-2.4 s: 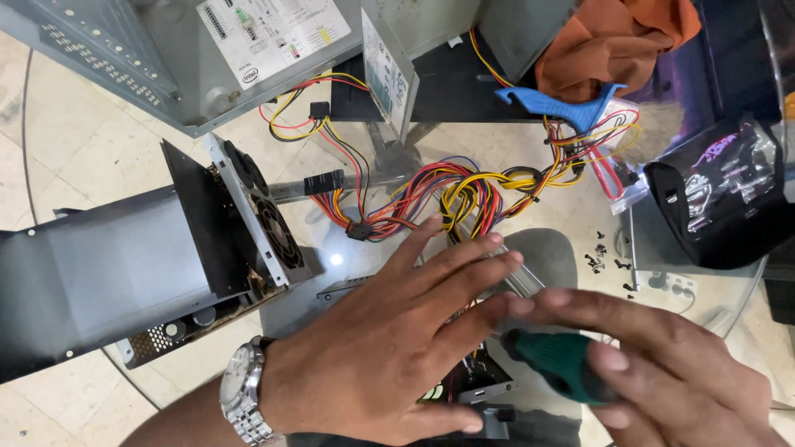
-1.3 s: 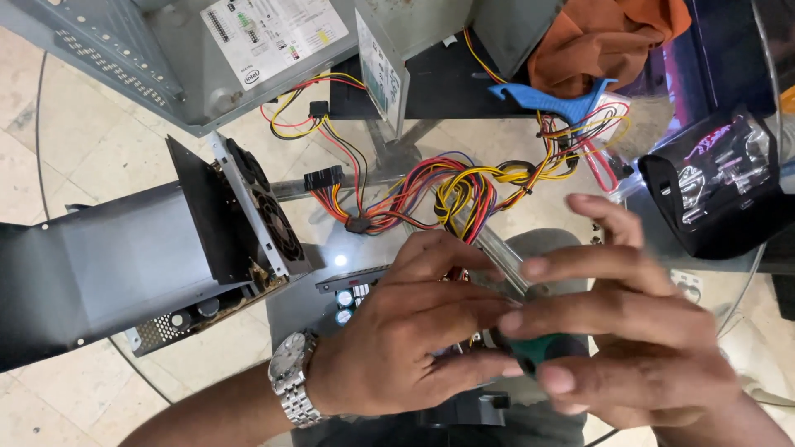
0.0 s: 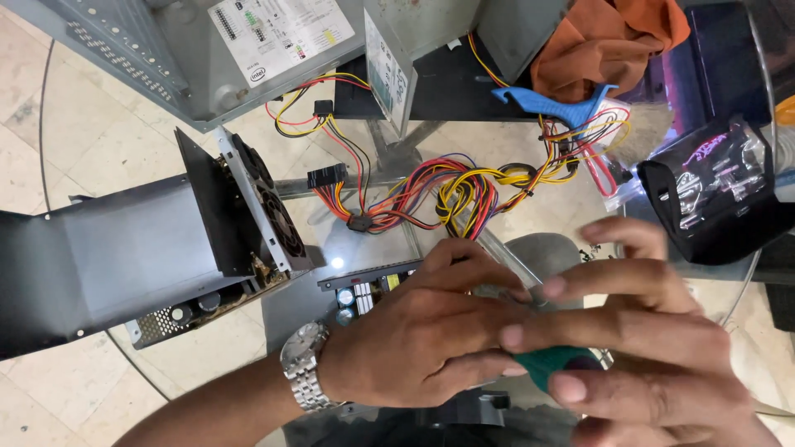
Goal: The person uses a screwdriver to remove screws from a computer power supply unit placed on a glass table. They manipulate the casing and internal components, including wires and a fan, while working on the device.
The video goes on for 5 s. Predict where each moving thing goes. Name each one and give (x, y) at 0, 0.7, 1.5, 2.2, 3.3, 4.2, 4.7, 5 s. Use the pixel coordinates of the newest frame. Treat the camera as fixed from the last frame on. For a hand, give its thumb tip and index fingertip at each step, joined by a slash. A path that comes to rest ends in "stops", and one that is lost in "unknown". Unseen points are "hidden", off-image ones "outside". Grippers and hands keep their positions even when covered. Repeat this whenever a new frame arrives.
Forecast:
green-handled screwdriver: (542, 364) (532, 359) (531, 385) (552, 379) (529, 359) (527, 351) (507, 345) (528, 351)
open power supply with yellow and white components: (397, 323) (395, 326) (385, 319) (385, 316) (409, 330) stops
left hand: (521, 373)/(526, 338) (512, 368)/(520, 337) (515, 373)/(527, 349) (522, 380)/(530, 348) (456, 409)/(486, 254) (449, 424)/(484, 253) (452, 406)/(484, 252) (457, 415)/(483, 252)
right hand: (569, 421)/(556, 399) (576, 429)/(541, 370) (569, 422)/(542, 411) (580, 445)/(548, 438) (588, 402)/(568, 375) (589, 389)/(558, 354) (569, 395)/(524, 349) (618, 399)/(546, 352)

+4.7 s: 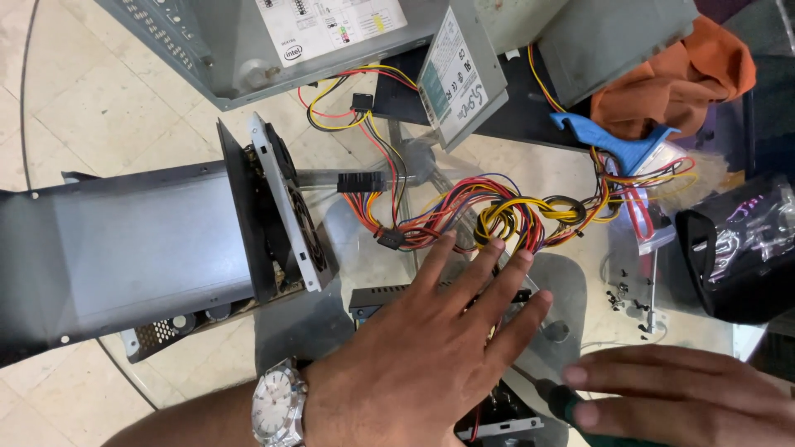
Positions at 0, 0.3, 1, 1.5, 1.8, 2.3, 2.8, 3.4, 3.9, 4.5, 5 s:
green-handled screwdriver: (566, 404) (574, 404) (595, 406) (603, 417) (687, 441) outside (623, 444) outside outside (722, 418) (675, 334)
open power supply with yellow and white components: (447, 363) (450, 363) (454, 365) (453, 367) (459, 362) (457, 364) (468, 414) (462, 426) (458, 371) (453, 347) (480, 328)
black fan with red blades: hidden hidden hidden hidden (501, 444) (501, 444) outside (566, 385) (572, 346) (586, 317) (586, 317)
bundle of red, yellow and black wires: (494, 214) (494, 214) (494, 214) (494, 214) (494, 214) (494, 214) (446, 207) (425, 217) (403, 180) (423, 174) (423, 174)
left hand: outside/(547, 295) outside/(546, 296) outside/(551, 299) outside/(556, 302) outside/(560, 295) (446, 351)/(455, 298) (416, 413)/(436, 368) outside/(426, 429) (443, 442)/(445, 437) outside/(465, 435) (517, 410)/(508, 402)
right hand: outside/(582, 409) outside/(592, 406) outside/(601, 396) outside/(613, 422) outside/(781, 445) outside (592, 437)/(608, 396) outside/(548, 436) outside/(549, 404) (687, 399)/(734, 368) (649, 327)/(675, 305)

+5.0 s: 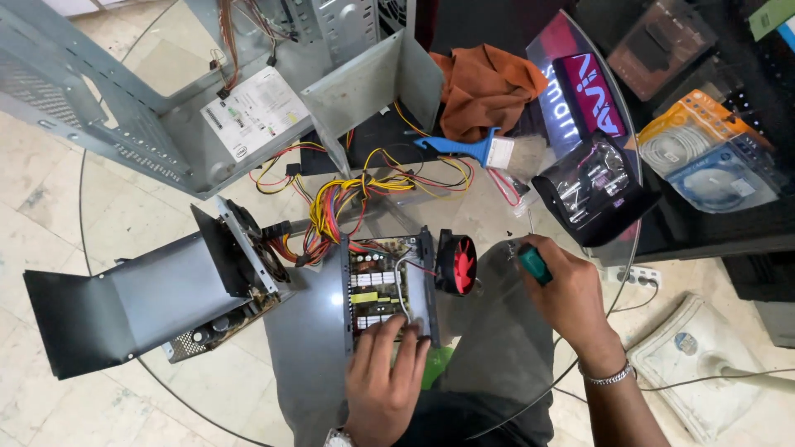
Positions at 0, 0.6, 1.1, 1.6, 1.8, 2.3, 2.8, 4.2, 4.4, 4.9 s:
green-handled screwdriver: (533, 263) (545, 319) outside (567, 366) (533, 389) (534, 377) (521, 373) (443, 347) (438, 346) (416, 361)
small screw: hidden hidden hidden (395, 388) (397, 386) (399, 379) (397, 382) (383, 336) (384, 336) hidden
left hand: (424, 338)/(413, 333) (411, 397)/(407, 385) (403, 419)/(420, 410) (400, 391)/(402, 381) (402, 388)/(404, 381) (405, 381)/(405, 374) (405, 384)/(403, 374) (402, 370)/(396, 344) (401, 367)/(398, 342) (394, 375)/(383, 365)
right hand: (519, 264)/(524, 242) (508, 311)/(519, 298) outside/(417, 417) (623, 340)/(575, 342) (618, 329)/(528, 357) (601, 351)/(537, 359) (576, 358)/(545, 350) (464, 375)/(482, 332) (457, 371)/(473, 326) (445, 402)/(440, 357)

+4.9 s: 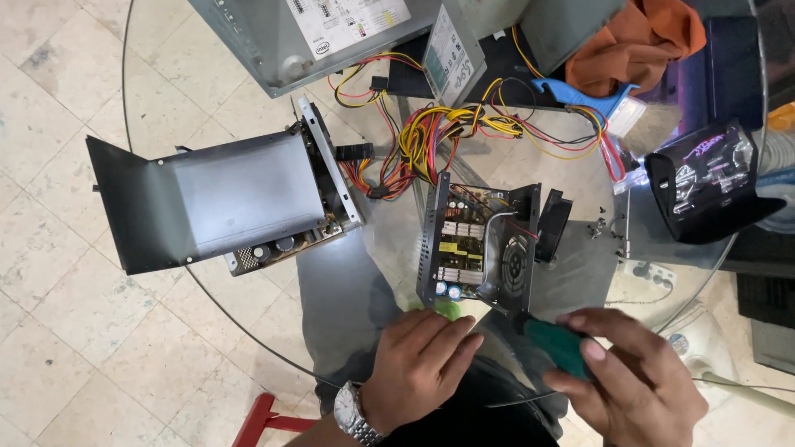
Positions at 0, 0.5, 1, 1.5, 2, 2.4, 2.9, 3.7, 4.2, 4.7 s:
green-handled screwdriver: (543, 337) (535, 342) (550, 348) (551, 351) (548, 328) (547, 336) (548, 336) (550, 328) (548, 326) (550, 339)
left hand: (484, 340)/(474, 327) (537, 358)/(507, 333) (541, 349)/(535, 324) (543, 350)/(544, 320) (539, 346)/(541, 307) (538, 346)/(555, 306) (532, 348)/(545, 306) (534, 341)/(545, 303) (530, 331)/(546, 301) (532, 334)/(537, 308)
right hand: (568, 386)/(591, 342) (539, 375)/(563, 341) (563, 389)/(563, 351) (568, 391)/(564, 339) (564, 361)/(561, 324) (565, 373)/(561, 317) (557, 364)/(564, 325) (552, 367)/(556, 320) (529, 345)/(561, 316) (535, 362)/(553, 322)

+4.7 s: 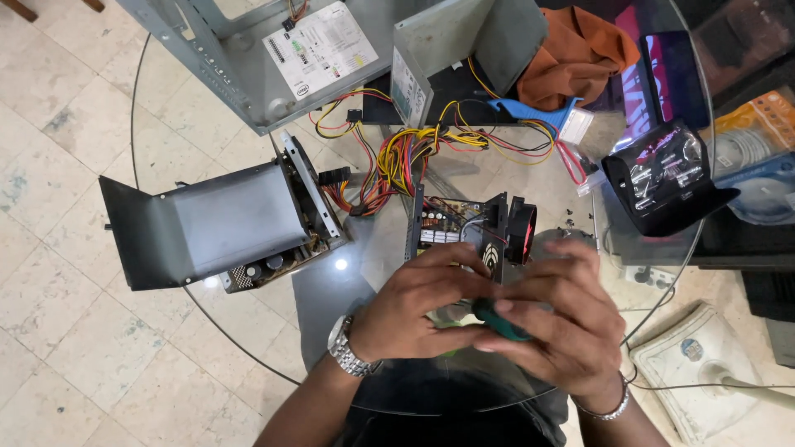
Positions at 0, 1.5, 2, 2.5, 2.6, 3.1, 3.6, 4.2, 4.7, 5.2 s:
green-handled screwdriver: (496, 318) (493, 316) (501, 315) (494, 319) (496, 319) (499, 320) (625, 365) (716, 282) (713, 268) (719, 268)
open power supply with yellow and white components: (455, 241) (457, 242) (455, 246) (457, 249) (459, 246) (458, 256) (455, 256) (474, 254) (480, 250) (480, 250)
left hand: (488, 319)/(490, 295) (492, 323)/(498, 302) (489, 326)/(495, 309) (484, 334)/(483, 307) (471, 352)/(484, 286) (425, 300)/(424, 283) (430, 306)/(427, 282) (487, 308)/(475, 267) (512, 330)/(472, 263) (494, 330)/(464, 291)
right hand: (485, 340)/(495, 302) (492, 346)/(508, 302) (492, 347)/(490, 321) (491, 344)/(495, 311) (493, 348)/(492, 316) (493, 346)/(501, 312) (714, 403)/(784, 354) outside (771, 284)/outside (791, 287)/outside

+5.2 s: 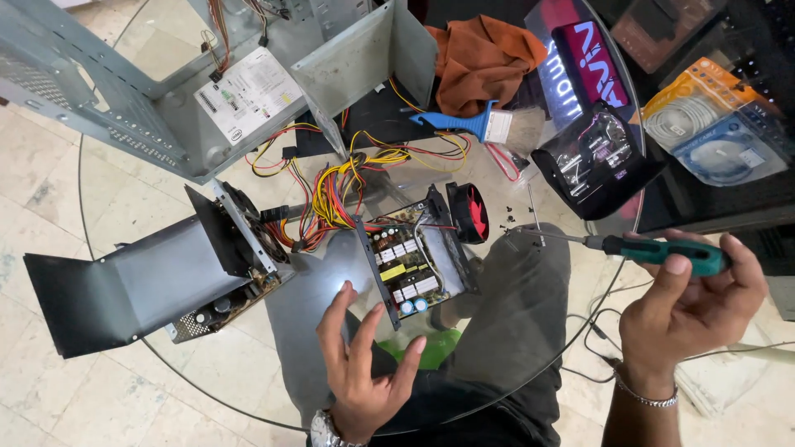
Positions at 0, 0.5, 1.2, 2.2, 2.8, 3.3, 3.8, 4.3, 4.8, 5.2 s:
green-handled screwdriver: (624, 247) (621, 269) (687, 314) (534, 263) (630, 334) (564, 356) (554, 367) (536, 349) (538, 334) (468, 346)
small screw: hidden hidden hidden hidden hidden (446, 360) (434, 368) (424, 374) (420, 347) (389, 335)
left hand: (422, 341)/(383, 308) (512, 331)/(532, 325) (513, 309)/(529, 324) (482, 346)/(494, 332) (467, 350)/(470, 340) (433, 363)/(428, 356) (435, 376)/(424, 364) (427, 379)/(417, 370) (433, 386)/(410, 343) (376, 337)/(363, 309)
right hand: (685, 256)/(728, 242) (700, 268)/(721, 250) (766, 302)/(774, 273) (523, 263)/(524, 249) (676, 335)/(698, 277) (620, 376)/(657, 337) (606, 382)/(643, 340) (583, 336)/(593, 314) (585, 345)/(640, 303) (491, 367)/(524, 344)

